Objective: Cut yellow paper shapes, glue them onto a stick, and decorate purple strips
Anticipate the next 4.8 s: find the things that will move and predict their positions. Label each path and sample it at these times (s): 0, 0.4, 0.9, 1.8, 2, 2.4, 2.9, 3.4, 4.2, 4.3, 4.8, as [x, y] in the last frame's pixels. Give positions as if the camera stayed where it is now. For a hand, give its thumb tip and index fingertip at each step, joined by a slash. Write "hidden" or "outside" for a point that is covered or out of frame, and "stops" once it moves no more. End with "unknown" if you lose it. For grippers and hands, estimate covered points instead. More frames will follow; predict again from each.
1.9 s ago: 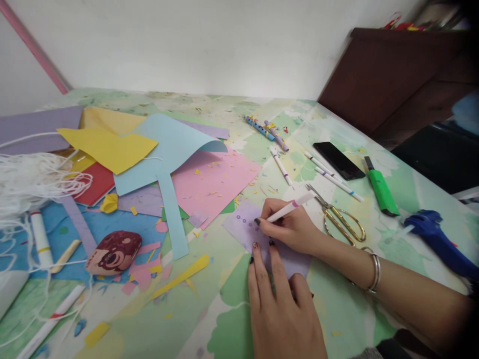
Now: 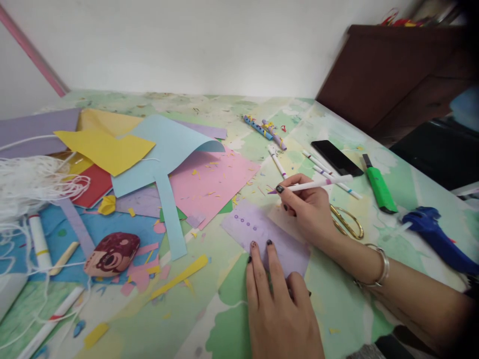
white marker with purple band: [314, 184] [320, 216] [304, 226] stops
left hand: [289, 277]/[297, 289] [289, 278]/[296, 283] [291, 280]/[294, 279] stops
right hand: [280, 190]/[282, 192] [293, 221]/[294, 221] [277, 231]/[274, 234] stops

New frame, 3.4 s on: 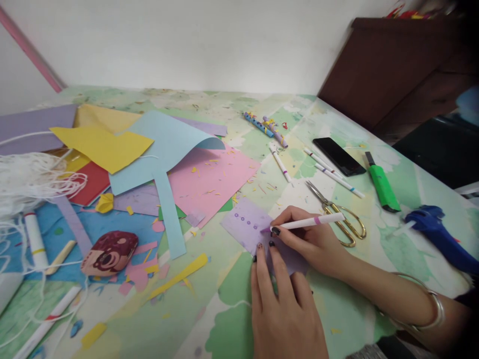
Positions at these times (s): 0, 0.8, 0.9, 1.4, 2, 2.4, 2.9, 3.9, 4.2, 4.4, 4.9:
white marker with purple band: [305, 222] [304, 222] [304, 223] [305, 222] [306, 222] [305, 223] [308, 221] [312, 228] stops
right hand: [277, 229]/[275, 232] [277, 230]/[275, 233] [277, 230]/[275, 232] [278, 231]/[277, 233] [278, 232]/[279, 235] [278, 231]/[276, 233] [279, 228]/[280, 231] [272, 227]/[289, 236] [276, 227]/[292, 234] [277, 229]/[296, 235] [275, 225]/[291, 235]

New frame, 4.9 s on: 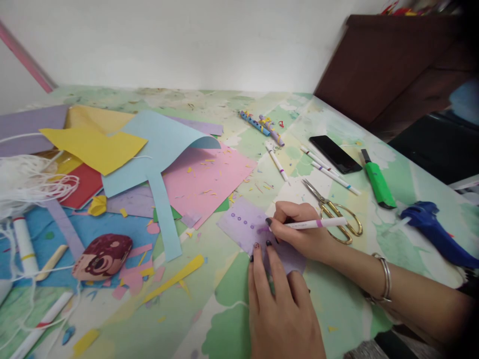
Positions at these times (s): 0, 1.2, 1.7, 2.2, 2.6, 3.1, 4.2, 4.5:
white marker with purple band: [310, 224] [304, 214] [296, 212] [296, 212] [296, 209] [297, 213] [314, 221] [305, 218]
right hand: [272, 224]/[288, 234] [269, 216]/[283, 224] [263, 217]/[280, 221] [262, 219]/[281, 222] [264, 215]/[282, 219] [264, 218]/[283, 219] [268, 225]/[288, 230] [267, 220]/[288, 226]

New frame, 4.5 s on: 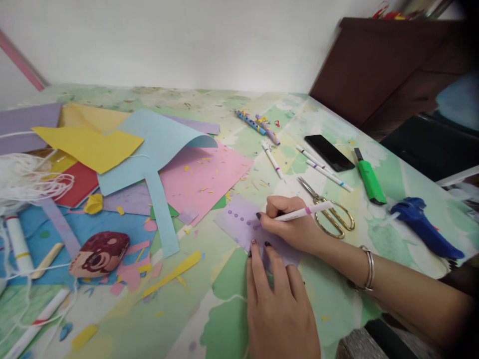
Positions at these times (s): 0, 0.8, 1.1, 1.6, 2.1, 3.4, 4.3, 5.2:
right hand: [263, 216]/[282, 221] [262, 221]/[281, 226] [264, 217]/[283, 221] [267, 216]/[286, 221] [270, 223]/[289, 227] stops

